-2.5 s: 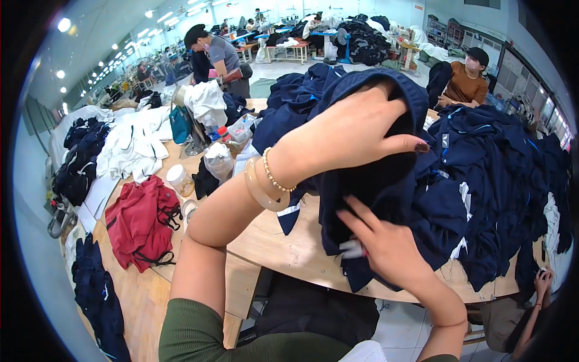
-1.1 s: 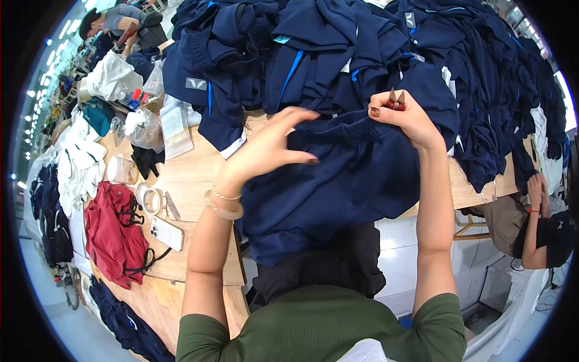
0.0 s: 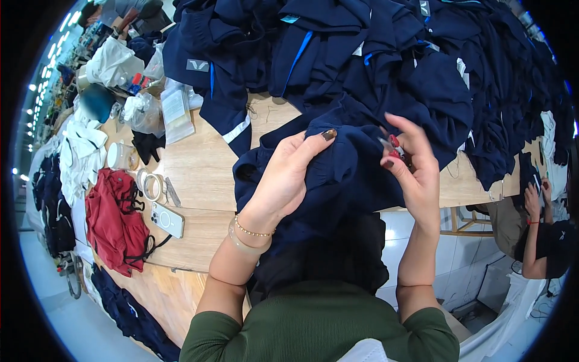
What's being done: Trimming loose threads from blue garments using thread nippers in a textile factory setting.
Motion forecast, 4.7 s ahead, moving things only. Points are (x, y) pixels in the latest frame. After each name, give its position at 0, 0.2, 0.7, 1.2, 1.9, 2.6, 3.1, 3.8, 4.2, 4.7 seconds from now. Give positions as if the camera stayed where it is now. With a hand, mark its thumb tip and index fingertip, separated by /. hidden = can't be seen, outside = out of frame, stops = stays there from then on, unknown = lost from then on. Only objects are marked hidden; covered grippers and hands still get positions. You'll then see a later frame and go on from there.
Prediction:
navy blue shorts: (330, 176) (329, 180) (331, 183) (332, 183) (332, 188) (335, 194) (332, 185) (329, 189) stops
red thread nippers: (394, 148) (390, 151) (376, 152) (380, 151) (374, 154) (391, 148) (381, 153) (366, 166) (360, 151) (358, 152)
left hand: (329, 138)/(342, 138) (323, 136)/(337, 136) (330, 138)/(343, 138) (328, 138)/(341, 138) (335, 147)/(347, 151) (352, 175)/(356, 163) (323, 172)/(326, 170) (327, 165)/(325, 160) (306, 169)/(306, 157) (320, 177)/(315, 167)
right hand: (382, 155)/(387, 141) (381, 159)/(393, 143) (370, 162)/(384, 146) (375, 162)/(388, 147) (372, 165)/(379, 147) (378, 164)/(385, 141) (368, 149)/(364, 150) (346, 169)/(348, 169) (342, 160)/(341, 161) (346, 161)/(344, 160)

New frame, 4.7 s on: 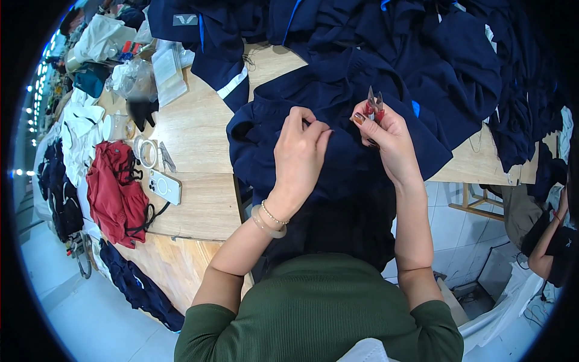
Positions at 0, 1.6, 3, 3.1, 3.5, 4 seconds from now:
navy blue shorts: (337, 149) hidden (349, 146) (348, 146) (345, 148) (344, 143)
red thread nippers: (374, 109) (331, 117) (372, 138) (377, 134) (377, 131) (402, 120)
right hand: (359, 118)/(356, 116) (330, 124)/(342, 115) (358, 122)/(362, 105) (358, 115)/(359, 109) (352, 125)/(358, 111) (376, 113)/(374, 115)

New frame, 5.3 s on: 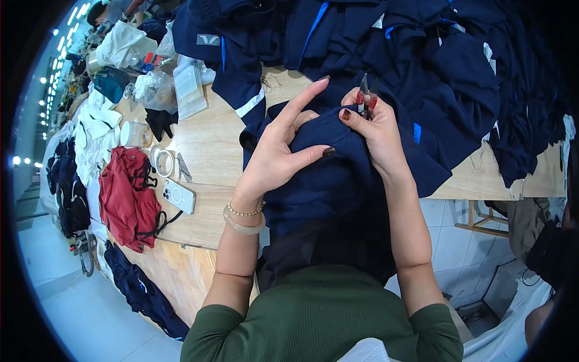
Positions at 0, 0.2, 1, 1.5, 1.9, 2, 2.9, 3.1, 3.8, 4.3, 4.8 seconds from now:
red thread nippers: (365, 98) (363, 96) (371, 147) (380, 146) (374, 146) (373, 146) (370, 140) (376, 140) (380, 144) (379, 152) (378, 151)
left hand: (332, 151)/(321, 82) (332, 150)/(321, 81) (334, 147)/(334, 98) (332, 148)/(332, 100) (335, 150)/(337, 102) (335, 153)/(337, 105) (337, 162)/(342, 125) (340, 161)/(345, 119) (338, 158)/(340, 113) (335, 154)/(343, 108) (340, 156)/(348, 107)
right hand: (338, 112)/(346, 108) (350, 104)/(353, 99) (365, 153)/(366, 158) (374, 152)/(382, 150) (368, 149)/(380, 150) (368, 150)/(380, 150) (370, 149)/(373, 138) (374, 151)/(378, 132) (374, 154)/(378, 138) (390, 148)/(385, 152) (391, 133)/(376, 143)

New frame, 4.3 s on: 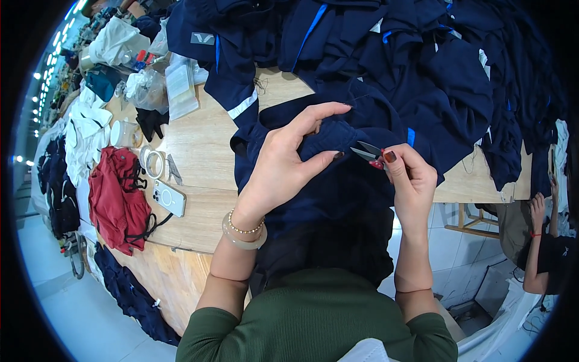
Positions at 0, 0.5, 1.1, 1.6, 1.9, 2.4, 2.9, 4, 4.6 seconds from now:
red thread nippers: (375, 157) (374, 156) (397, 138) (383, 140) (375, 139) (374, 142) (371, 146) (370, 87) (394, 135)
left hand: (331, 158)/(340, 112) (336, 161)/(345, 112) (337, 159)/(341, 107) (333, 168)/(343, 104) (331, 168)/(346, 104) (330, 170)/(347, 109) (340, 169)/(352, 108) (345, 166)/(347, 137) (339, 163)/(344, 122)
right hand: (386, 153)/(380, 157) (387, 138)/(371, 148) (408, 136)/(387, 135) (377, 139)/(395, 144) (369, 141)/(394, 144) (367, 144)/(392, 145) (366, 148)/(383, 149) (353, 104)/(349, 102) (389, 142)/(395, 128)

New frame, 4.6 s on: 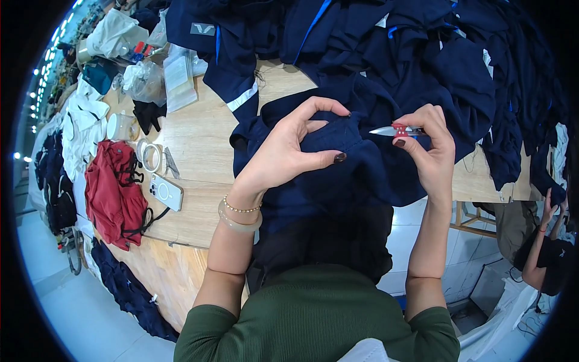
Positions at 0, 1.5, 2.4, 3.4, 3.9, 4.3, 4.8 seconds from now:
navy blue shorts: (337, 170) (349, 158) (337, 165) stops
red thread nippers: (398, 131) (409, 111) (359, 118) (370, 114) (370, 138) (370, 146) (369, 146)
left hand: (342, 158)/(348, 117) (339, 166)/(345, 119) (330, 146)/(324, 138) (331, 145)/(333, 129) (327, 133)/(327, 107) stops
right hand: (393, 139)/(399, 124) (392, 116)/(388, 112) (344, 125)/(342, 129) (356, 120)/(352, 123) (377, 140)/(380, 144) (374, 149)/(381, 155) (372, 148)/(378, 155)

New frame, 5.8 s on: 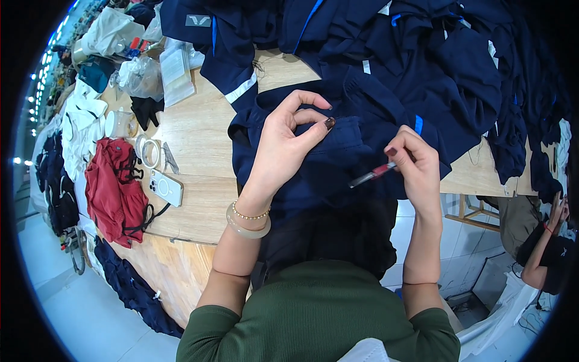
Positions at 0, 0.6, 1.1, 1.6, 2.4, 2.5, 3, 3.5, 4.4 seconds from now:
red thread nippers: (377, 172) (407, 145) (373, 157) (369, 150) (367, 148) (366, 146) (366, 146) (389, 139) (378, 138)
left hand: (329, 123)/(326, 109) (326, 120)/(324, 102) (332, 121)/(331, 103) (335, 123)/(332, 105) (337, 122)/(333, 101) (337, 123)/(333, 100) (335, 120)/(329, 95) (337, 134)/(331, 97) (334, 140)/(336, 100)
right hand: (383, 152)/(388, 153) (427, 146)/(400, 128) (365, 165)/(377, 160) (360, 153)/(375, 155) (358, 151)/(374, 152) (357, 150)/(373, 151) (358, 149)/(373, 148) (389, 139)/(389, 138) (373, 137)/(380, 138)

